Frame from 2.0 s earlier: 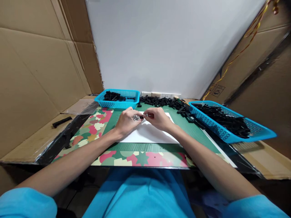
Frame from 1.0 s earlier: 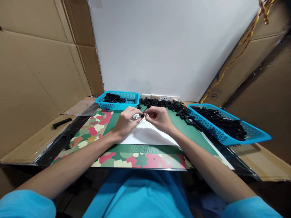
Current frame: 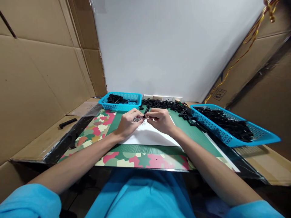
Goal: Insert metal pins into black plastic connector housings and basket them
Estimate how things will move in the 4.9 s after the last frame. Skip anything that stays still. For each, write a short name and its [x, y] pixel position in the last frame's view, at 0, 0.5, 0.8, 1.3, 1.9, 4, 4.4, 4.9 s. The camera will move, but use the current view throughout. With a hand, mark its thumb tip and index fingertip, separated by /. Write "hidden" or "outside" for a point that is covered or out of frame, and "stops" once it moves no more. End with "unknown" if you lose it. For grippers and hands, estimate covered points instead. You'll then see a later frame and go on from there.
black plastic connector housing: [145, 113] [144, 114] [149, 119] [147, 123] [147, 124] hidden hidden hidden
left hand: [143, 118]/[144, 117] [144, 116]/[144, 113] [146, 122]/[147, 119] [145, 125]/[147, 125] [146, 125]/[147, 126] [136, 110]/[138, 110] [129, 105]/[132, 105] [133, 108]/[136, 108]
right hand: [149, 117]/[147, 122] [152, 114]/[147, 114] [154, 111]/[149, 112] [145, 116]/[148, 119] [145, 116]/[148, 119] [189, 98]/[191, 98] [166, 107]/[168, 107] [168, 103]/[169, 104]

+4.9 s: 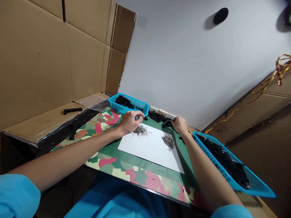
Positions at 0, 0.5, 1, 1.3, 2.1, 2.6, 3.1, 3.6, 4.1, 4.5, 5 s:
black plastic connector housing: hidden hidden hidden hidden [148, 121] [146, 121] [148, 125] [153, 123] [151, 126] [155, 125] [158, 123]
left hand: [142, 118]/[145, 118] [144, 120]/[146, 122] [145, 123]/[148, 125] [151, 124]/[154, 125] [148, 118]/[150, 122] [147, 118]/[148, 119] [151, 121]/[153, 124] [159, 127]/[156, 128] [158, 129]/[156, 130] [158, 129]/[160, 122] [157, 131]/[160, 117]
right hand: [172, 122]/[173, 123] [174, 123]/[177, 126] [176, 124]/[178, 127] [174, 119]/[174, 119] [162, 125]/[163, 123] [150, 134]/[150, 135] [158, 129]/[158, 131] [158, 126]/[157, 128] [157, 127]/[157, 129] [163, 128]/[162, 130] [160, 130]/[159, 130]

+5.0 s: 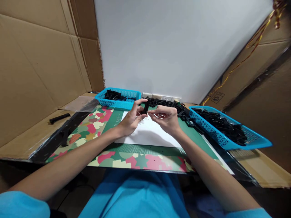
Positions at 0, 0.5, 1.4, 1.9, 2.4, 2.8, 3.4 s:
black plastic connector housing: [146, 108] [147, 108] [146, 109] [147, 114] [148, 122] [148, 124] [145, 123]
left hand: [147, 116]/[147, 101] [146, 115]/[147, 102] [145, 109]/[144, 104] [148, 116]/[146, 112] [144, 123]/[145, 122] [145, 126]/[145, 125] [143, 126]/[146, 126]
right hand: [149, 114]/[148, 114] [149, 116]/[146, 116] [148, 114]/[146, 111] [152, 115]/[150, 116] [155, 111]/[148, 111] [147, 114]/[147, 116] [145, 115]/[148, 118]

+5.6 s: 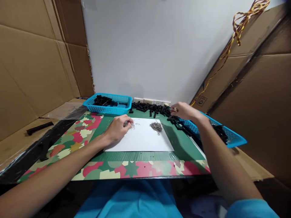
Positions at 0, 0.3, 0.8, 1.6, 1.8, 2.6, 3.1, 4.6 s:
black plastic connector housing: hidden hidden [138, 119] [125, 110] [127, 110] [134, 114] [134, 116] [133, 113]
left hand: [130, 123]/[134, 124] [130, 123]/[134, 124] [131, 113]/[136, 113] [129, 112]/[131, 111] [130, 112]/[132, 111] [136, 119]/[137, 119] [134, 119]/[135, 120] [134, 116]/[133, 112]
right hand: [168, 114]/[167, 113] [152, 117]/[151, 115] [146, 121]/[146, 121] [137, 126]/[136, 126] [136, 127]/[136, 128] [136, 116]/[138, 118] [136, 118]/[136, 120] [136, 120]/[134, 121]

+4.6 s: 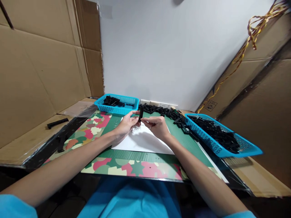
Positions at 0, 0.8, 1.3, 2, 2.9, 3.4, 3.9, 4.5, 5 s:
black plastic connector housing: [141, 114] [142, 121] [145, 129] [142, 129] [140, 130] [145, 124] [144, 117] [219, 120] hidden
left hand: [142, 117]/[140, 113] [143, 124]/[142, 120] [142, 132]/[142, 130] [140, 131]/[140, 132] [141, 131]/[139, 133] [141, 127]/[142, 124] [140, 119]/[140, 116] [134, 117]/[138, 114] [119, 102]/[122, 101]
right hand: [144, 121]/[141, 121] [145, 122]/[143, 123] [149, 120]/[147, 124] [141, 119]/[144, 121] [142, 121]/[144, 123] [150, 113]/[150, 114] [149, 117]/[148, 116] [216, 119]/[215, 116] unknown

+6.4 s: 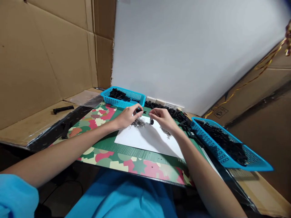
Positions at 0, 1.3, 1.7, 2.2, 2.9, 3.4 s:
black plastic connector housing: [139, 110] hidden [144, 110] [145, 110] [147, 109] [148, 110]
left hand: [143, 112]/[143, 112] [144, 113]/[145, 115] [148, 113]/[146, 116] [147, 113]/[143, 115] [146, 108]/[147, 105] [146, 111]/[148, 104]
right hand: [149, 115]/[149, 118] [149, 123]/[148, 125] [147, 113]/[148, 116] [147, 113]/[146, 114] [149, 113]/[147, 114] [148, 117]/[144, 117]

